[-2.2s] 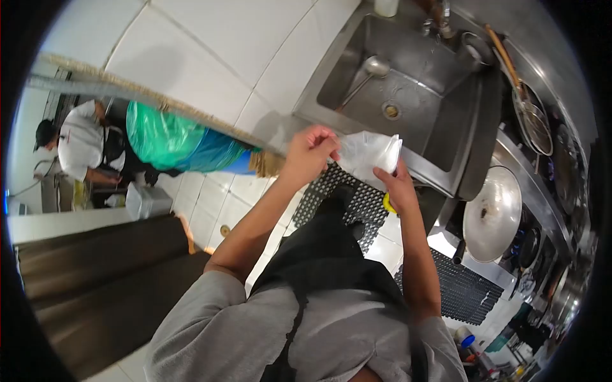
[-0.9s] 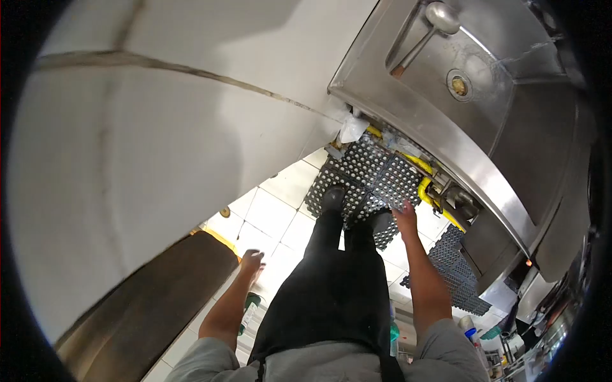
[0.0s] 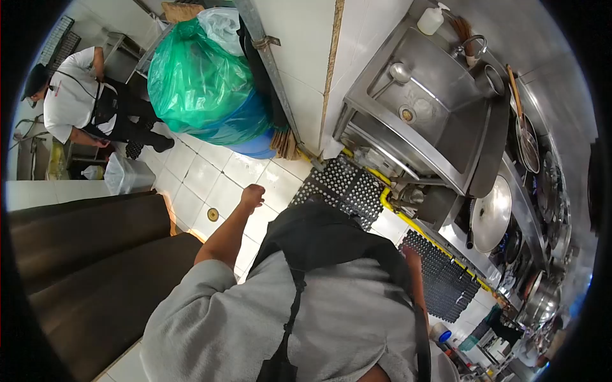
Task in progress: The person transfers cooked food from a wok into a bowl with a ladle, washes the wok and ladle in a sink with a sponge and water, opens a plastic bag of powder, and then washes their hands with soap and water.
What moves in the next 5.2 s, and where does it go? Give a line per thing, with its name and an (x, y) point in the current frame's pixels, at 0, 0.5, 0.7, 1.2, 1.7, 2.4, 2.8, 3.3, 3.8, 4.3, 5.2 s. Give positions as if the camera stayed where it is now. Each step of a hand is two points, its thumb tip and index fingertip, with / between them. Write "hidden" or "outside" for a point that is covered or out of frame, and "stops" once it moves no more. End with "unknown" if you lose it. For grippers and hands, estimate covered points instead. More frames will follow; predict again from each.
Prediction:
white soap bottle: (430, 21) (430, 21) (430, 21) (430, 21) (430, 21) (430, 21) (430, 21) (432, 19) (479, 80) (484, 144) (477, 113)
white soap pump with tube: (442, 7) (442, 7) (442, 7) (442, 7) (442, 7) (442, 7) (442, 7) (439, 5) (504, 71) (517, 153) (557, 192)
left hand: (264, 191)/(264, 191) (256, 209)/(257, 208) (260, 196)/(260, 195) (278, 194)/(277, 194) (362, 148)/(360, 147) (426, 74)/(422, 71) (436, 33)/(422, 20) (445, 26)/(431, 9) (488, 91)/(489, 67) (487, 163)/(505, 137) (484, 124)/(490, 101)
right hand: (403, 249)/(402, 247) (396, 265)/(394, 263) (401, 256)/(398, 253) (405, 263)/(400, 262) (413, 265)/(409, 262) (422, 264)/(419, 261) (433, 267)/(431, 265) (499, 227)/(500, 229) (502, 80)/(509, 85) (510, 142)/(510, 139) (552, 183)/(556, 184)

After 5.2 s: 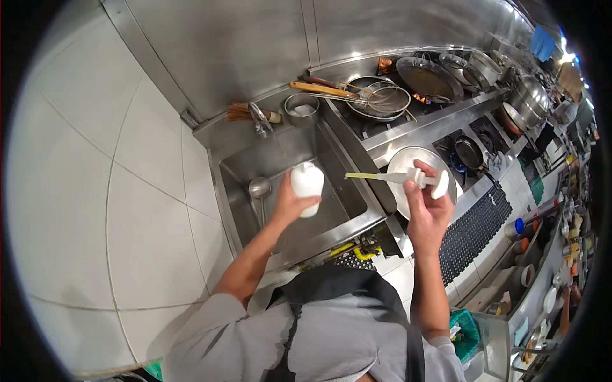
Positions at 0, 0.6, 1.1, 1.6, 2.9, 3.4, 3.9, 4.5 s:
white soap bottle: (307, 188) (291, 112) (288, 111) (294, 108) (265, 135) (213, 133) (217, 141) (217, 141)
white soap pump with tube: (423, 180) (398, 166) (398, 159) (386, 130) (261, 112) (206, 119) (207, 126) (207, 126)
curved chrome faucet: (257, 116) (257, 116) (257, 116) (257, 116) (257, 116) (257, 116) (251, 108) (268, 102)
left hand: (317, 198)/(300, 170) (301, 98)/(300, 106) (296, 93)/(298, 103) (296, 89)/(302, 99) (268, 142)/(251, 123) (222, 132)/(203, 130) (246, 145)/(236, 143) (248, 130)/(253, 133)
right hand: (407, 183)/(415, 168) (385, 177)/(398, 167) (384, 168)/(395, 158) (373, 139)/(384, 128) (263, 136)/(270, 129) (306, 103)/(313, 103) (254, 109)/(259, 105) (273, 90)/(272, 85)

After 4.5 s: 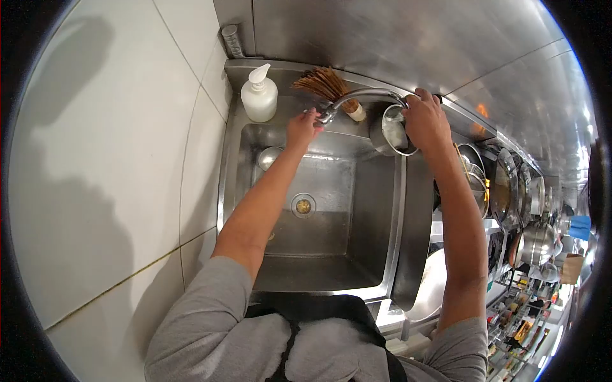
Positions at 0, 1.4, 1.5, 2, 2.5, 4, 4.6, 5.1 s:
left hand: (314, 111)/(319, 116) (313, 152)/(319, 153) (327, 141)/(335, 144) (320, 141)/(317, 135) (378, 146)/(376, 136) (384, 144)/(376, 140) (381, 146)/(373, 140) (349, 145)/(342, 140)
right hand: (408, 112)/(409, 99) (392, 118)/(385, 112) (359, 138)/(353, 133) (363, 170)/(363, 173) (402, 141)/(400, 135) (404, 151)/(403, 153) (392, 150)/(393, 148) (410, 115)/(414, 104)

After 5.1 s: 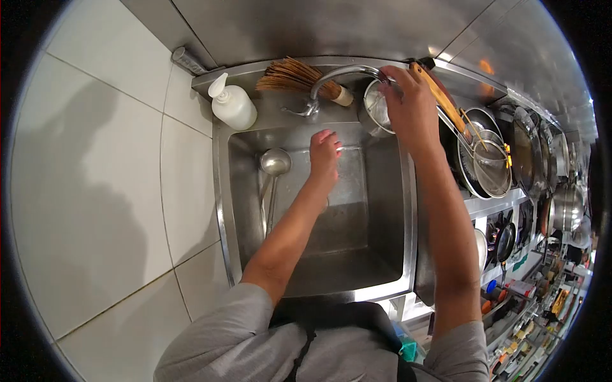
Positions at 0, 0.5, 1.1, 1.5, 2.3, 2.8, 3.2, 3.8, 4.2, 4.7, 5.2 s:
small steel pot: (380, 107) (384, 120) (335, 171) stops
left hand: (337, 135)/(331, 131) (374, 133)/(370, 133) (327, 184)/(324, 182) (323, 171)/(317, 170) (357, 143)/(367, 136) (289, 118)/(281, 110) (348, 134)/(348, 131) (321, 237)/(316, 227) (304, 251)/(299, 243) (381, 337)/(380, 329) (377, 323)/(373, 317)
right hand: (386, 88)/(389, 73) (387, 93)/(389, 71) (379, 116)/(380, 99) (363, 135)/(355, 127) (355, 129)/(356, 122) (353, 130)/(350, 124) (356, 154)/(356, 146) (343, 294)/(344, 275) (384, 336)/(383, 331) (332, 375)/(330, 374) (379, 363)/(373, 361)

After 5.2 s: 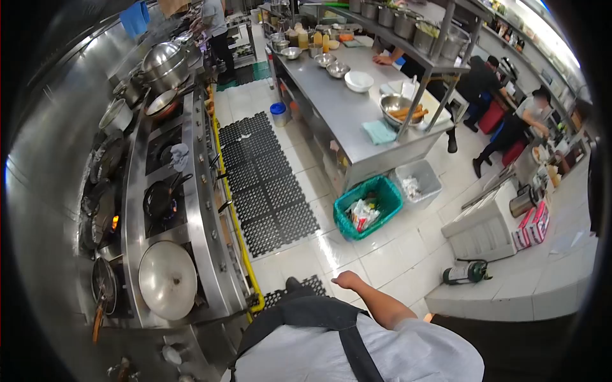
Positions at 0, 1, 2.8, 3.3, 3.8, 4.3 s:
light teal cloth: (379, 132) (357, 115) hidden hidden hidden hidden
left hand: (252, 326)/(253, 326) (239, 237)/(239, 245) (229, 216)/(231, 220) (221, 156)/(223, 159) (224, 138)/(227, 142) (226, 156)/(229, 161)
right hand: (332, 282)/(338, 283) (342, 106)/(347, 105) (251, 113)/(251, 119) (259, 65)/(260, 69) outside outside

